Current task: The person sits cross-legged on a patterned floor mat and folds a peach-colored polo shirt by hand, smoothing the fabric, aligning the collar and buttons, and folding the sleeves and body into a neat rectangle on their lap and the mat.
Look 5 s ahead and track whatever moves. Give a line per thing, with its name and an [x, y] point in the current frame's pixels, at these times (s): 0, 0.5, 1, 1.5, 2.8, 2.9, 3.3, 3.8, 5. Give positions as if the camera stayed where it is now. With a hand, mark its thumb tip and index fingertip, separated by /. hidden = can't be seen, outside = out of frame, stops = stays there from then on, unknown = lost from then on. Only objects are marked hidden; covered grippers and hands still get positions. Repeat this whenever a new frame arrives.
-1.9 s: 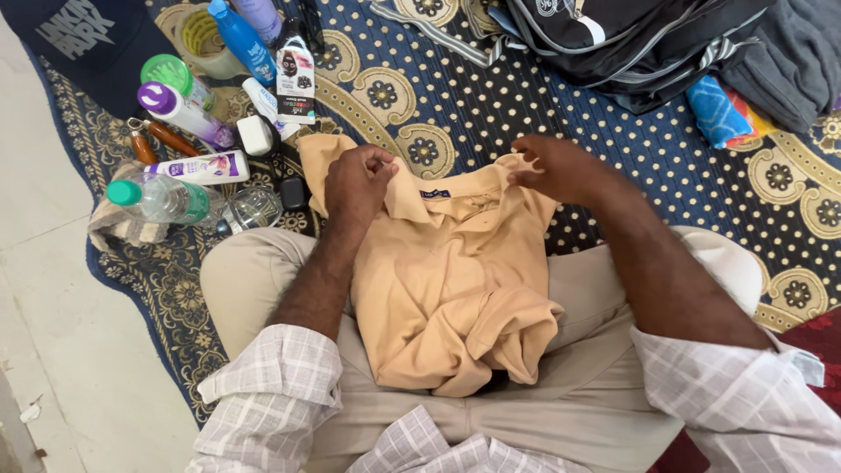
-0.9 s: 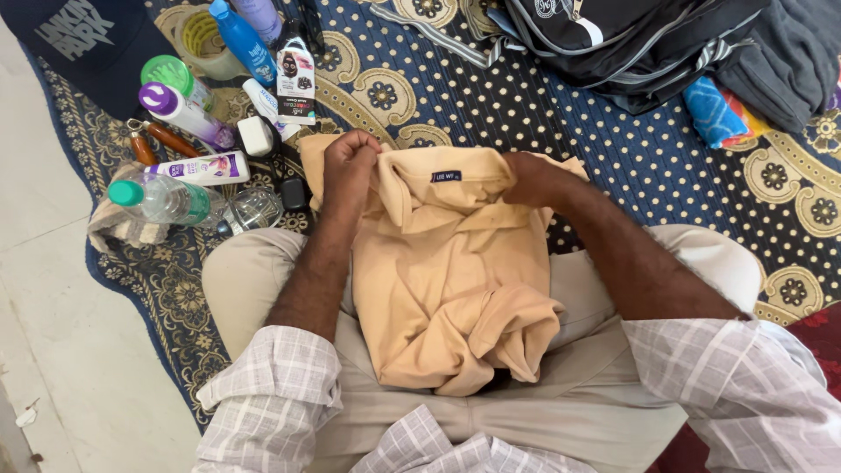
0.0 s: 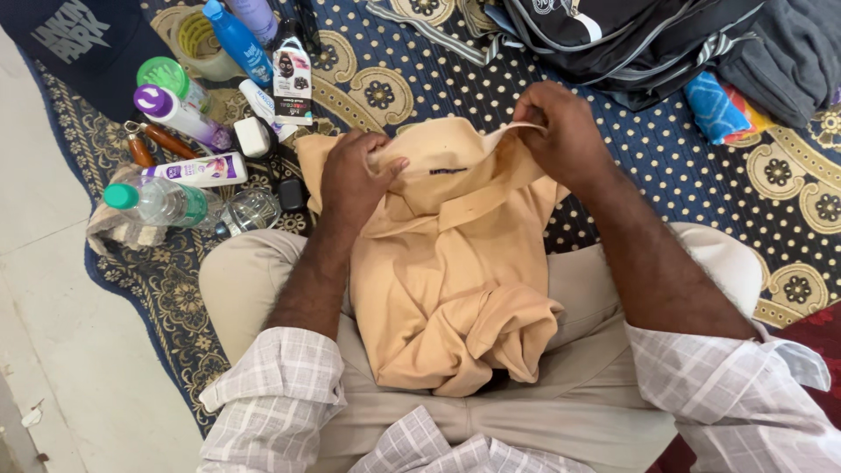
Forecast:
peach polo shirt: [449, 263] [450, 267] [449, 260] [449, 255] [446, 266] [448, 267] [450, 266] [516, 197] outside
left hand: [405, 161]/[385, 138] [399, 152]/[401, 139] [397, 145]/[388, 164] [383, 124]/[379, 138] [384, 156]/[385, 154] [398, 167]/[398, 162] [407, 183]/[414, 189] [429, 50]/[425, 17] [557, 9]/outside
right hand: [518, 128]/[523, 117] [492, 139]/[492, 131] [504, 130]/[519, 146] [515, 111]/[516, 126] [495, 204]/[487, 163] [501, 201]/[490, 180] [512, 180]/[500, 176] [721, 86]/[711, 20] outside

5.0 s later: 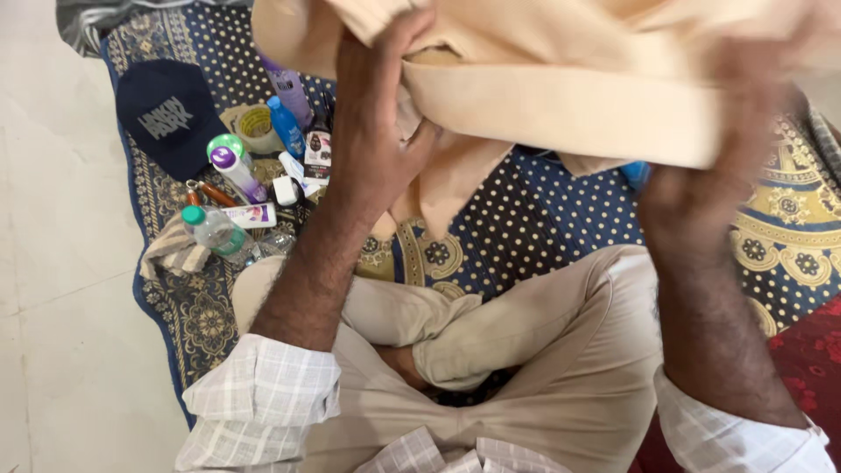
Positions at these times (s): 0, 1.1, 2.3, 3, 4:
peach polo shirt: [513, 85] [525, 161] [440, 192] [441, 200] [453, 336]
left hand: [439, 112]/[412, 48] [392, 84]/[386, 97] [394, 257]/[386, 249] [356, 284]/[366, 260] [403, 261]/[406, 251]
right hand: [661, 126]/[681, 72] [687, 166]/[632, 132] [476, 312]/[463, 280] [559, 238]/[541, 234] [462, 287]/[432, 250]

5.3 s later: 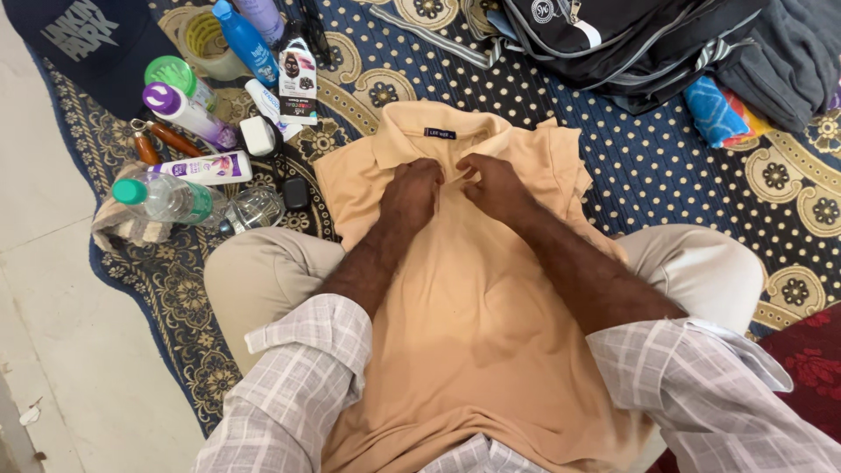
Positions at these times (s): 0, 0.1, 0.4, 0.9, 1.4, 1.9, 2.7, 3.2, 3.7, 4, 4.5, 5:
peach polo shirt: [467, 289] [466, 289] [461, 291] [448, 290] [448, 288] [449, 285] [450, 285] [452, 286] [450, 287] stops
left hand: [432, 188]/[441, 177] [435, 189]/[442, 178] [436, 186]/[442, 176] [437, 181]/[434, 179] [439, 180]/[438, 170] [446, 175]/[443, 168] [439, 171]/[435, 169] [446, 191]/[451, 168] [433, 172]/[441, 149] [427, 158]/[425, 151] [424, 151]/[419, 149] [438, 153]/[433, 144]
right hand: [464, 188]/[459, 166] [461, 193]/[452, 174] [454, 185]/[459, 180] [459, 181]/[486, 162] [459, 175]/[468, 168] [458, 169]/[465, 160] [448, 176]/[448, 165] [454, 175]/[469, 162] [454, 184]/[461, 154] [465, 165]/[474, 159] [444, 165]/[453, 145] [441, 170]/[452, 145]

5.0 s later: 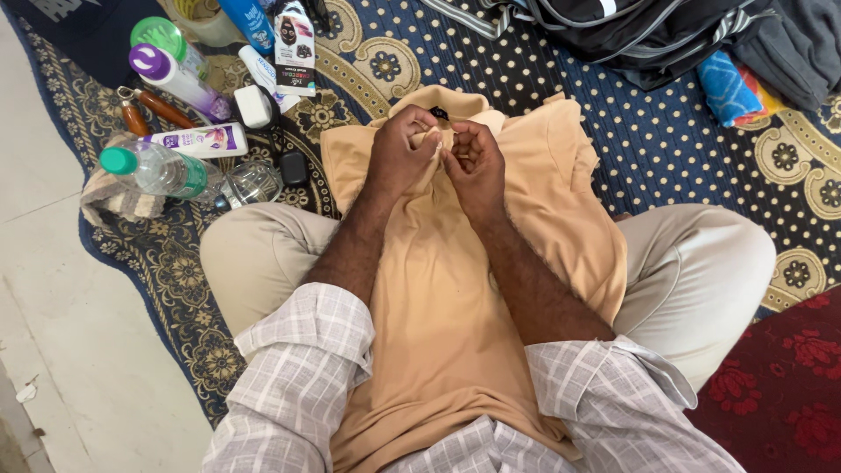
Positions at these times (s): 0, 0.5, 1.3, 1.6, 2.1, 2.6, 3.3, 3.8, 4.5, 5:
right hand: [441, 153]/[452, 127] [440, 154]/[450, 129] [444, 151]/[457, 120] [446, 154]/[456, 121] [445, 156]/[456, 124] [443, 153]/[451, 145] [436, 157]/[444, 144] [438, 159]/[446, 145] [444, 154]/[451, 144] [447, 152]/[455, 146]

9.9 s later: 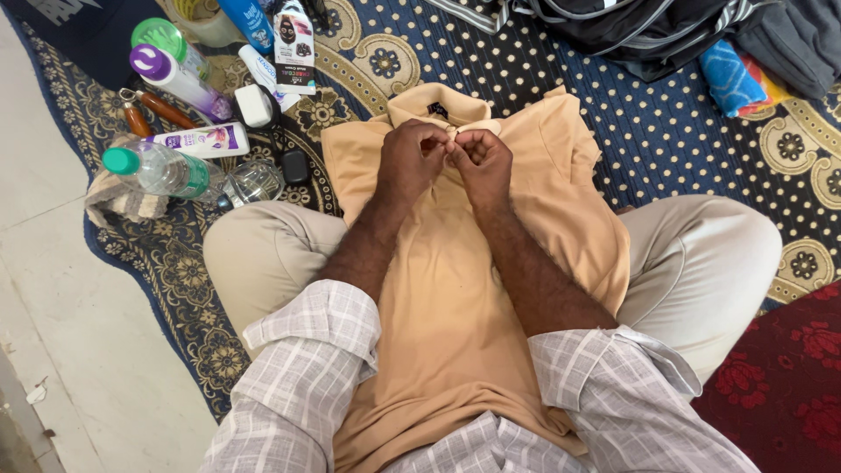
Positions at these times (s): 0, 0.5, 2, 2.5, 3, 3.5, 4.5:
left hand: [446, 147]/[444, 136] [450, 154]/[456, 145] [450, 142]/[446, 129] [445, 142]/[443, 140] [441, 130]/[443, 143] [443, 137]/[437, 152] [445, 135]/[436, 131]

